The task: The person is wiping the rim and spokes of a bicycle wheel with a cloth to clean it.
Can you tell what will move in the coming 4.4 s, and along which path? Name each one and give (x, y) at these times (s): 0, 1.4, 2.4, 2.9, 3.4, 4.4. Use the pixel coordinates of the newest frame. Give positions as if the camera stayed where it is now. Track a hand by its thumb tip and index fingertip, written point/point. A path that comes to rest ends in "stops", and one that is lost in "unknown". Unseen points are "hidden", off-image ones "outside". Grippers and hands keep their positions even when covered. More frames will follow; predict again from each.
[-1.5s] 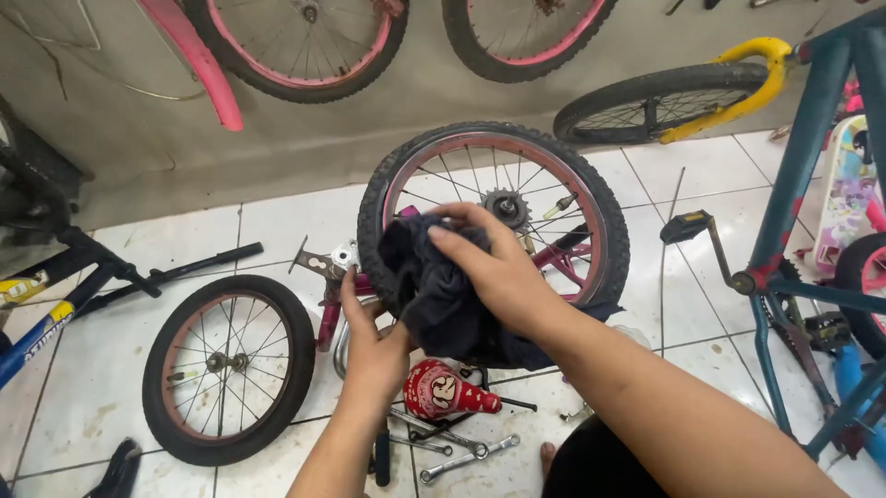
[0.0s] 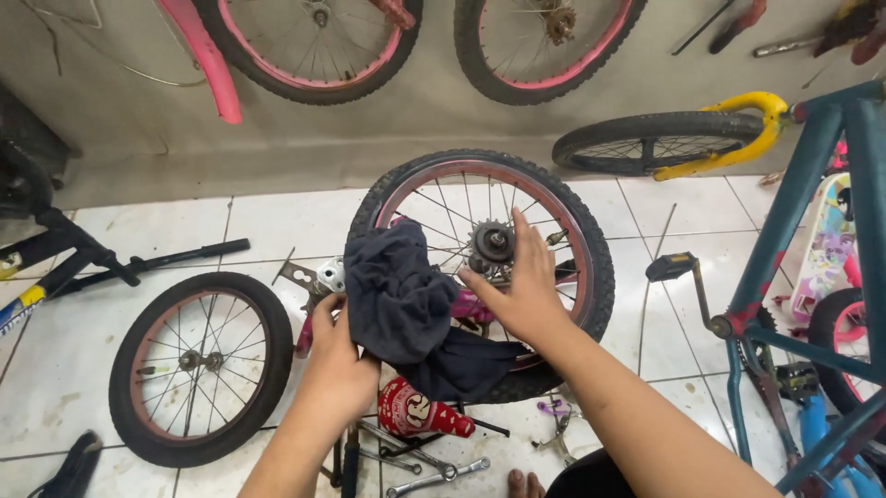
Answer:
dark navy cloth: (408, 304) (385, 230) (354, 262) (360, 265) (363, 263) (362, 257)
left hand: (375, 347)/(374, 293) (397, 252)/(392, 219) (379, 284)/(371, 269) (384, 292)/(355, 237) (380, 286)/(357, 236) (382, 264)/(365, 240)
right hand: (467, 277)/(517, 211) (485, 275)/(502, 229) (489, 272)/(506, 226) (489, 271)/(506, 221) (489, 276)/(493, 219) (490, 279)/(487, 221)

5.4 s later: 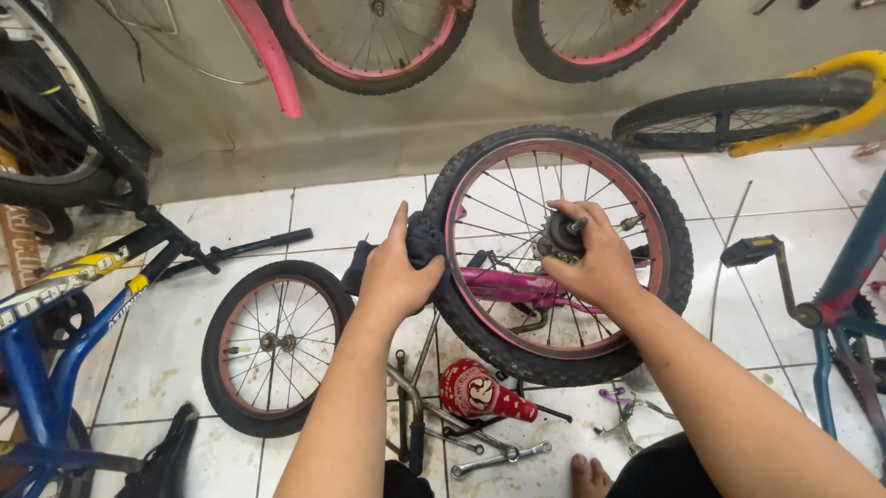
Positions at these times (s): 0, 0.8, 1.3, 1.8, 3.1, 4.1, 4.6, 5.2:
dark navy cloth: (421, 241) (418, 246) (414, 242) (414, 248) (414, 231) (431, 199) (425, 210) (431, 204)
left hand: (442, 263)/(404, 213) (434, 255)/(412, 220) (430, 251)/(408, 216) (431, 256)/(408, 220) (429, 231)/(408, 229) (449, 188)/(428, 192) (439, 222)/(417, 193) (439, 210)/(417, 203)
right hand: (547, 263)/(546, 205) (453, 303)/(463, 295) (453, 291)/(468, 292) (452, 295)/(471, 304) (455, 306)/(469, 310) (457, 306)/(474, 313) (455, 306)/(473, 315) (460, 312)/(472, 315)

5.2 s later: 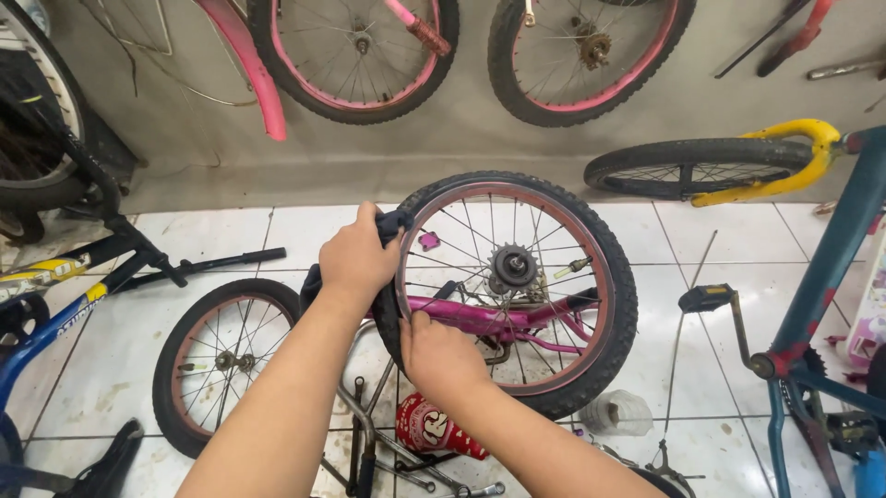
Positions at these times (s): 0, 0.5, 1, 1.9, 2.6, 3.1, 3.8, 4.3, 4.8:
dark navy cloth: (390, 225) (400, 200) (411, 188) (452, 167) (494, 160) (522, 168) (565, 181) (575, 187) (525, 167)
pink-rimmed knobby bicycle wheel with sprocket: (505, 295) (503, 295) (504, 293) (499, 291) (502, 289) (490, 289) (487, 286) (491, 286) (498, 291)
left hand: (397, 232)/(378, 223) (414, 211)/(381, 199) (428, 204)/(393, 194) (467, 185)/(436, 181) (500, 181)/(477, 166) (525, 191)/(509, 170) (563, 200)/(563, 179) (570, 206)/(574, 188) (523, 191)/(510, 167)
right hand: (409, 333)/(423, 336) (407, 331)/(423, 339) (407, 326)/(424, 336) (404, 326)/(419, 335) (407, 345)/(419, 338) (404, 349)/(405, 368) (416, 353)/(414, 364) (420, 347)/(419, 357) (405, 358)/(417, 353)

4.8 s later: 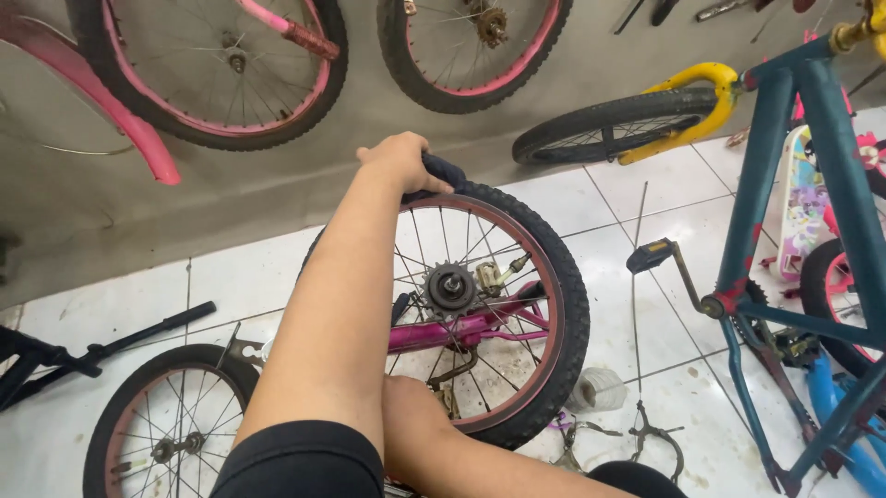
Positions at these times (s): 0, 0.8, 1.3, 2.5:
dark navy cloth: (442, 170) (344, 201) (326, 228) (320, 334)
pink-rimmed knobby bicycle wheel with sprocket: (440, 313) (454, 310) (458, 307) (468, 313)
left hand: (445, 196)/(426, 172) (352, 223)/(341, 192) (339, 239)/(312, 208) (321, 331)/(288, 324)
right hand: (351, 419)/(366, 405) (352, 380)/(377, 383) (360, 381)/(382, 380) (364, 369)/(388, 373)

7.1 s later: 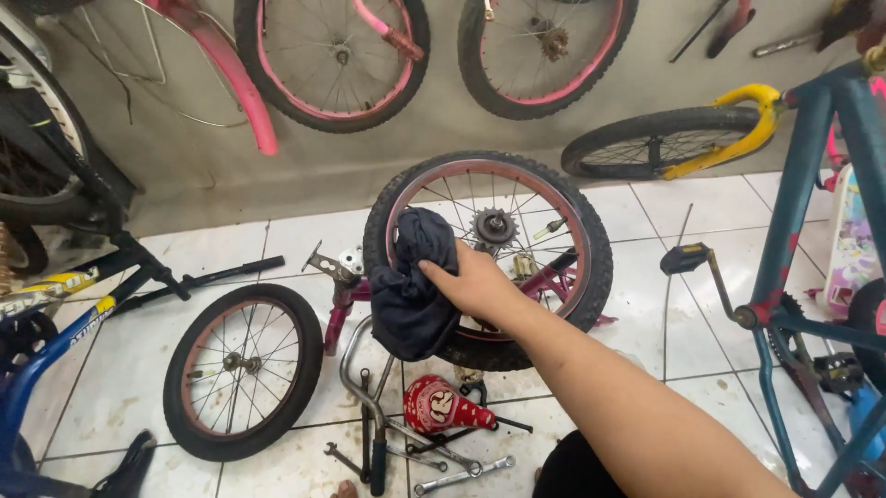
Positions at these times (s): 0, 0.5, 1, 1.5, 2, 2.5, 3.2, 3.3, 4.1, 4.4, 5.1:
dark navy cloth: (414, 288) (412, 283) (413, 284) (423, 279) (418, 285) (406, 281) (489, 191) (495, 175) (366, 225) (369, 219) (436, 171)
pink-rimmed knobby bicycle wheel with sprocket: (489, 257) (487, 254) (486, 256) (486, 248) (467, 250) (465, 247) (475, 258) (479, 256) (475, 252) stops
right hand: (421, 267)/(438, 254) (419, 263)/(437, 249) (426, 263)/(439, 248) (452, 245)/(451, 231) (440, 241)/(442, 236) (419, 242)/(426, 243) (506, 165)/(513, 153) (493, 180)/(517, 148) (387, 239)/(374, 201) (386, 233)/(381, 210) (391, 225)/(383, 195)

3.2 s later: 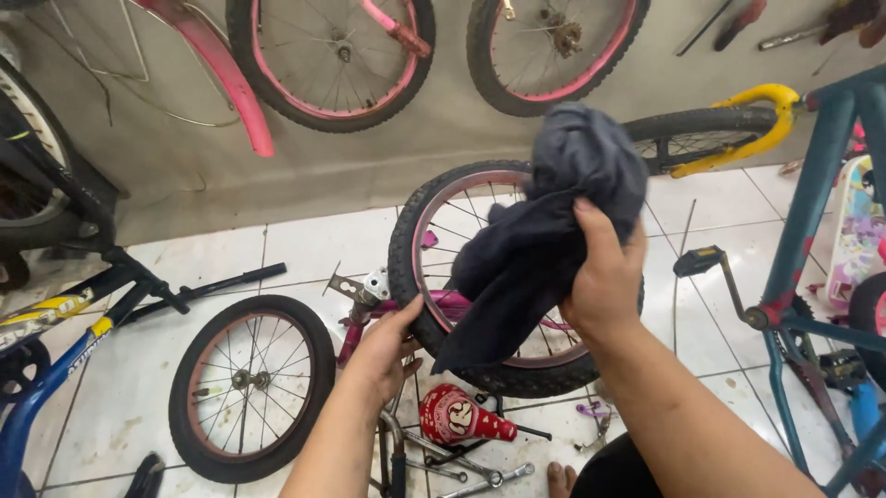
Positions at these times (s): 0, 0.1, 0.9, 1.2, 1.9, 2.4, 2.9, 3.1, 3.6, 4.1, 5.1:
dark navy cloth: (554, 228) (561, 211) (394, 249) (396, 242) (465, 186) (483, 171) (467, 194) (458, 189) (606, 117) (524, 181) (528, 184)
left hand: (422, 293)/(420, 307) (426, 296)/(419, 306) (436, 306)/(414, 304) (439, 312)/(416, 308) (436, 313)/(417, 311) (437, 314)/(415, 309) (437, 316)/(414, 309) (438, 317)/(418, 314) (454, 311)/(421, 311) (443, 310)/(419, 303) (440, 309)/(417, 303)
right hand: (573, 202)/(581, 187) (558, 217)/(587, 184) (418, 263)/(401, 223) (417, 257)/(409, 231) (420, 247)/(407, 212) (450, 206)/(447, 174) (431, 241)/(424, 215) (439, 227)/(427, 216) (715, 52)/(677, 48) (473, 200)/(452, 177) (473, 199)/(462, 159)

